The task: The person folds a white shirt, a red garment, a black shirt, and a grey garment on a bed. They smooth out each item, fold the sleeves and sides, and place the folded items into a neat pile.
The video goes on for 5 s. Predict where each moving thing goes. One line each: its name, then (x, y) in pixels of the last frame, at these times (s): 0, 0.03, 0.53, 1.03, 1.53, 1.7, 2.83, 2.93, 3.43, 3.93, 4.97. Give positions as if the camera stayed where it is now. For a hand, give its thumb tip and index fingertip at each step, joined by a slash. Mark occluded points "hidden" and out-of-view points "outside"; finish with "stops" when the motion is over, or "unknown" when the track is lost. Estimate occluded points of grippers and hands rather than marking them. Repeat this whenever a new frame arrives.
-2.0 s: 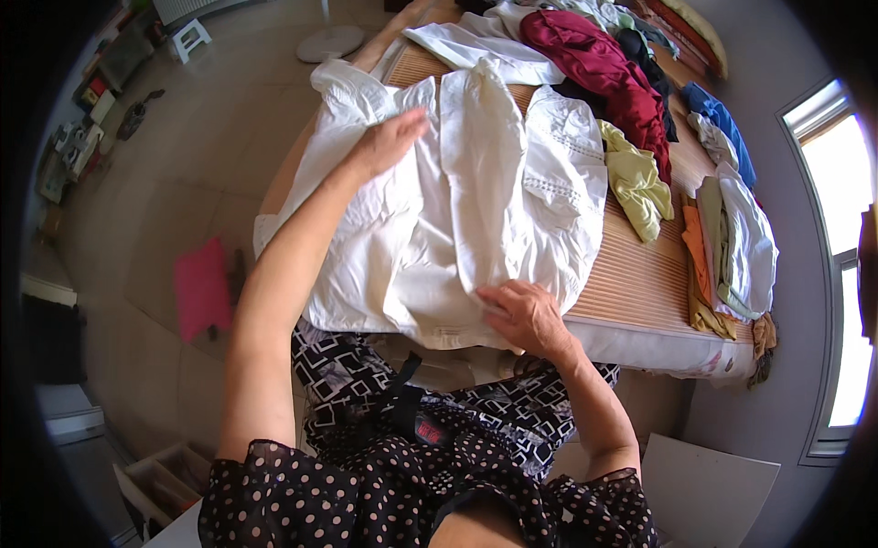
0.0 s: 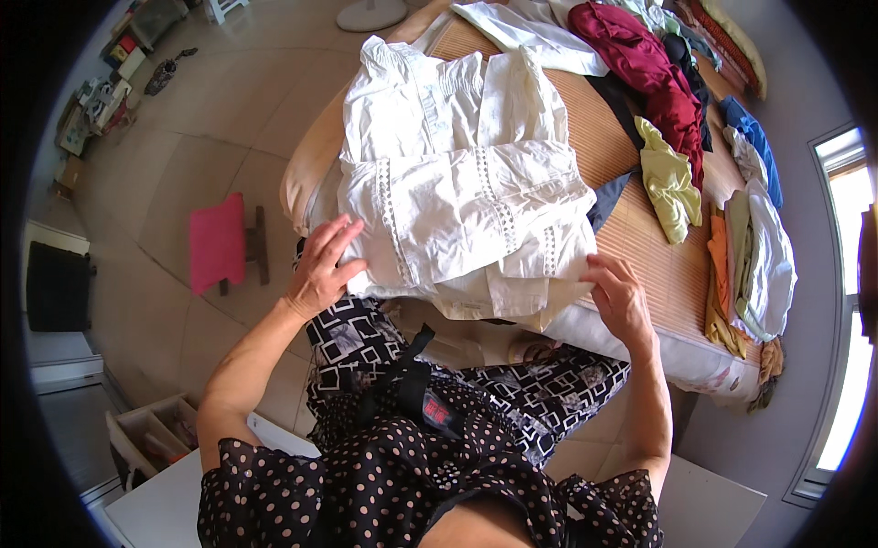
white shirt: (460, 192) (460, 194) (471, 120) (432, 111) (283, 147) stops
red satin dress: (648, 71) (648, 71) (648, 71) (648, 71) (648, 71) (648, 71) (497, 135) (501, 136) (502, 133) (475, 148) (488, 211)
yellow-green garment: (668, 185) (668, 185) (668, 185) (668, 185) (668, 185) (668, 185) (667, 181) (665, 184) (694, 216) stops
black fabric sash: (610, 196) (610, 196) (610, 196) (610, 196) (610, 196) (610, 196) (610, 196) (610, 196) (633, 223) (554, 348) (554, 348)
left hand: (343, 269)/(364, 258) (345, 271)/(364, 261) (352, 102)/(332, 60) (362, 82)/(383, 63) (440, 31)/(444, 14) (537, 24)/(525, 11) (303, 164)/(277, 139) (313, 152)/(284, 125) (382, 135)/(383, 96) (314, 150)/(321, 146) (260, 188)/(276, 184)
right hand: (599, 291)/(590, 277) (603, 293)/(595, 282) (649, 133)/(659, 124) (609, 205)/(621, 193) (607, 210)/(621, 196) (601, 212)/(615, 197) (648, 207)/(664, 192) (660, 220)/(669, 206) (549, 257)/(553, 237) (584, 180)/(594, 159) (672, 289)/(663, 280)

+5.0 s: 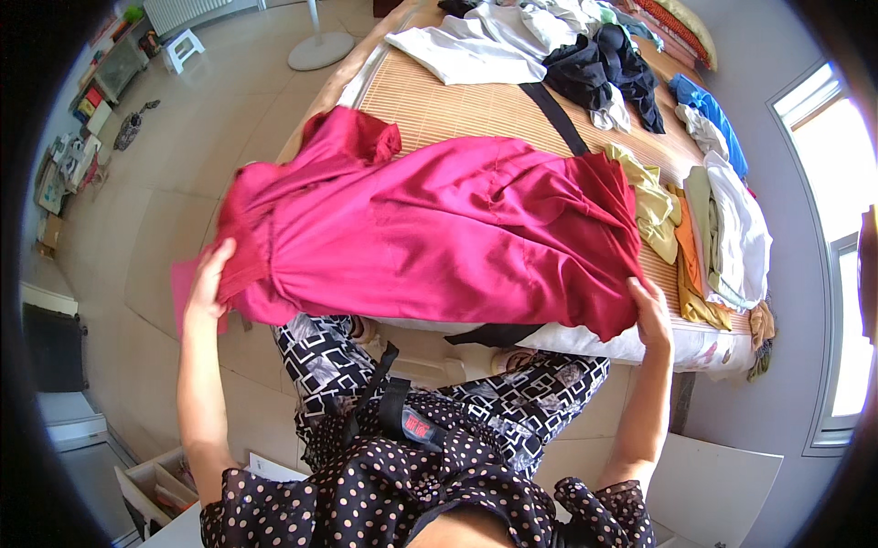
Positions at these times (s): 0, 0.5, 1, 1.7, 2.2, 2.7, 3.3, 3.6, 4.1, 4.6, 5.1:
red satin dress: (439, 233) (453, 177) (456, 189) (473, 199) (483, 187) (451, 185) (479, 208) (456, 217) (423, 61) (442, 137) (425, 195)
left hand: (228, 239)/(243, 233) (151, 123)/(185, 102) (244, 250)/(234, 239) (241, 312)/(254, 277) (227, 135)/(230, 130) (265, 231)/(266, 219) (237, 213)/(240, 207) (303, 167)/(297, 145) (101, 76)/(104, 56) (146, 27)/(150, 12) (244, 250)/(245, 236)
right hand: (635, 278)/(627, 271) (773, 160)/(773, 140) (627, 246)/(632, 234) (589, 310)/(596, 289) (673, 315)/(676, 314) (650, 318)/(652, 301) (671, 305)/(674, 295) (695, 273)/(689, 272) unknown

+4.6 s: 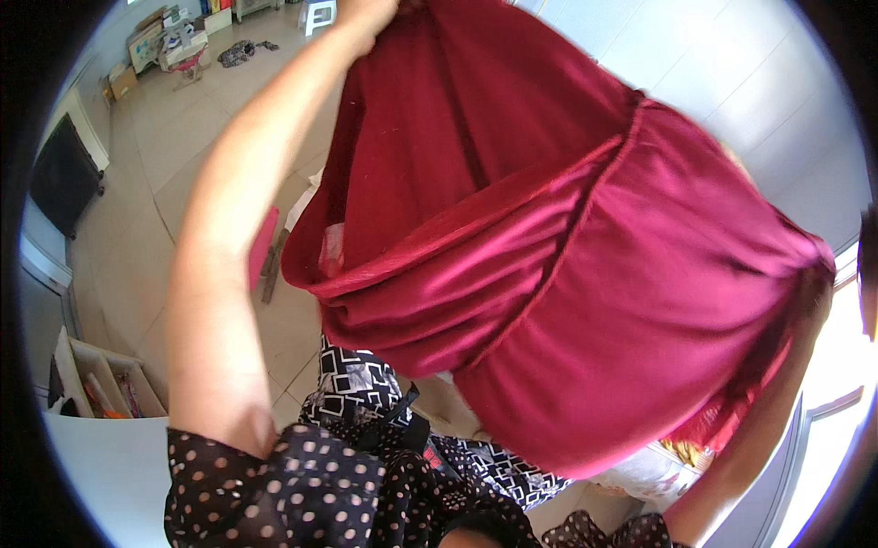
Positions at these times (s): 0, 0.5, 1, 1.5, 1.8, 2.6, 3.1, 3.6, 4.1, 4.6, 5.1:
red satin dress: (562, 240) (501, 273) (500, 277) (519, 304) (508, 298) (508, 308) (494, 298) (495, 312) (497, 302) (521, 327) (519, 326)
left hand: outside (326, 236)/(327, 225) (365, 244)/(368, 237) (310, 243)/(323, 252) (318, 236)/(325, 226) (400, 350)/(405, 346) (460, 352)/(464, 362) (432, 383)/(441, 380) (334, 291)/(321, 269) (255, 204)/(274, 201) (309, 254)/(317, 254)
right hand: (812, 274)/(819, 262) (651, 385)/(660, 366) (621, 412)/(628, 395) (636, 444)/(647, 440) (643, 433)/(639, 435) (662, 389)/(666, 384) (511, 232)/(517, 221) (529, 211)/(533, 208) (501, 432)/(494, 427) (584, 463)/(572, 458) (588, 454)/(585, 451)

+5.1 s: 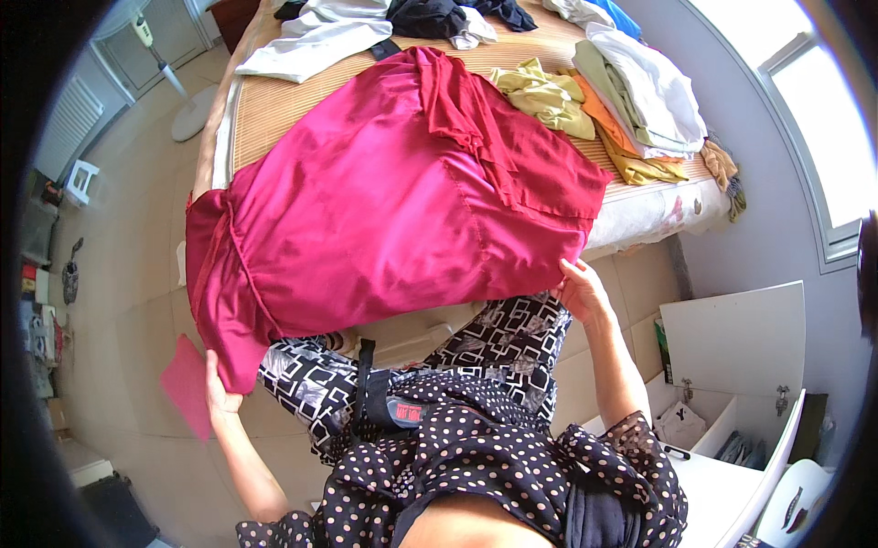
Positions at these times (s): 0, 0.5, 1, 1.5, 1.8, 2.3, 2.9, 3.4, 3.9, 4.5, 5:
red satin dress: (384, 212) (344, 100) (346, 20) (395, 199) (409, 191) (414, 173) (395, 180) (404, 176) (435, 177) (414, 182) (408, 178)
left hand: (203, 352)/(213, 339) (94, 169)/(102, 162) (75, 185)/(86, 172) (145, 334)/(146, 327) (162, 341)/(147, 343) (397, 209)/(403, 195) (430, 160)/(434, 160) (405, 154)/(413, 151) (409, 151)/(424, 156) (286, 192)/(313, 182) (326, 187)/(337, 171)
right hand: (567, 259)/(562, 258) outside (691, 51)/(685, 38) (579, 261)/(579, 255) (604, 169)/(607, 162) (550, 196)/(550, 184) (516, 230)/(520, 218) (564, 209)/(569, 215) (606, 187)/(608, 177) (538, 231)/(538, 186) (523, 244)/(517, 228)

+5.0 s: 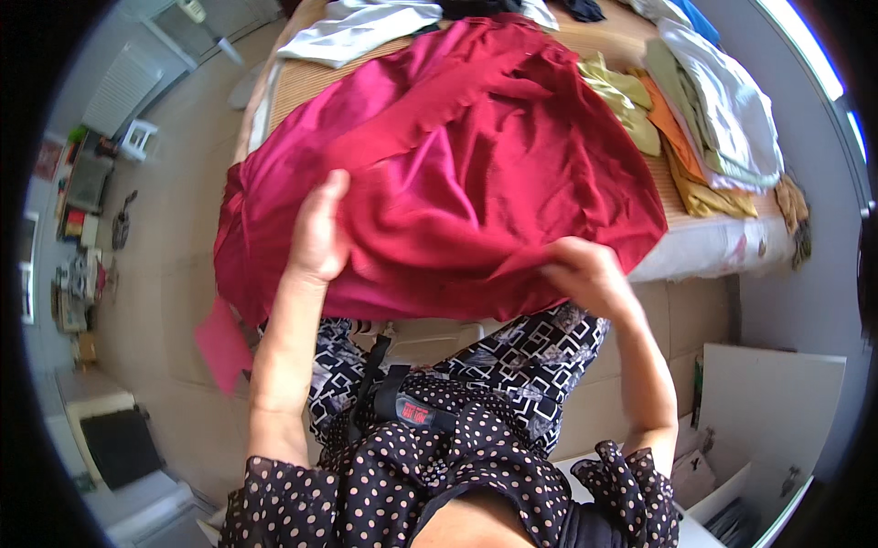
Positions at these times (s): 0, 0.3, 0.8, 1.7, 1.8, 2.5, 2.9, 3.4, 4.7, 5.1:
red satin dress: (439, 178) (445, 186) (447, 179) (485, 178) (488, 179) (457, 189) (161, 274) (212, 270) stops
white trousers: (359, 30) (359, 30) (359, 30) (359, 30) (359, 30) (359, 30) (359, 30) (375, 13) (370, 29) (370, 29)
left hand: (347, 180)/(364, 162) (409, 330)/(447, 310) (250, 311)/(263, 305) (313, 229)/(292, 202) (316, 228)/(295, 201) (353, 276)/(372, 242) (112, 260)/(110, 262) (368, 63)/(362, 48) (483, 27)/outside (469, 52)/(459, 49)
right hand: (559, 269)/(556, 249) (689, 270)/(687, 273) (624, 277)/(622, 288) (623, 292)/(633, 287) (623, 293)/(632, 288) (378, 404)/(358, 391) (521, 206)/(525, 179) (560, 187)/(568, 162) (551, 191)/(561, 165) (550, 185)/(560, 161)

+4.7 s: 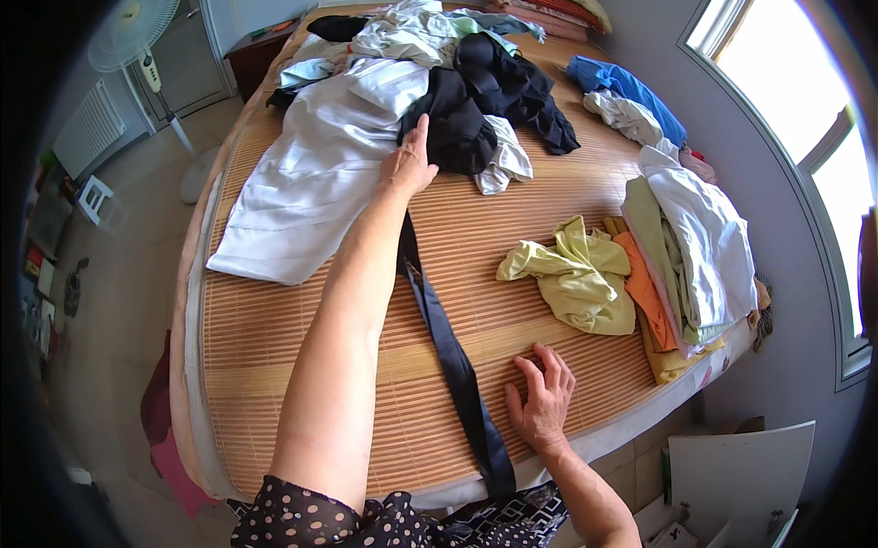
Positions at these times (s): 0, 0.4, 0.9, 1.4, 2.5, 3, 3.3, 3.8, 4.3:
black shirt: (453, 123) (436, 148) (374, 296) (365, 411) outside (338, 449) (338, 431) (338, 464) (324, 345)
left hand: (429, 165)/(419, 121) (413, 208)/(402, 201) (353, 422)/(334, 401) (336, 530)/(330, 520) (75, 404)/(88, 384) (194, 399)/(189, 377) (241, 362)/(238, 346) (155, 326)/(162, 324) (216, 394)/(198, 361)
right hand: (511, 387)/(522, 361) (509, 382)/(521, 358) (513, 375)/(524, 352) (484, 396)/(489, 357) (753, 393)/(746, 394) (556, 361)/(558, 342) (496, 373)/(507, 345) (673, 351)/(669, 342) (584, 327)/(588, 312)

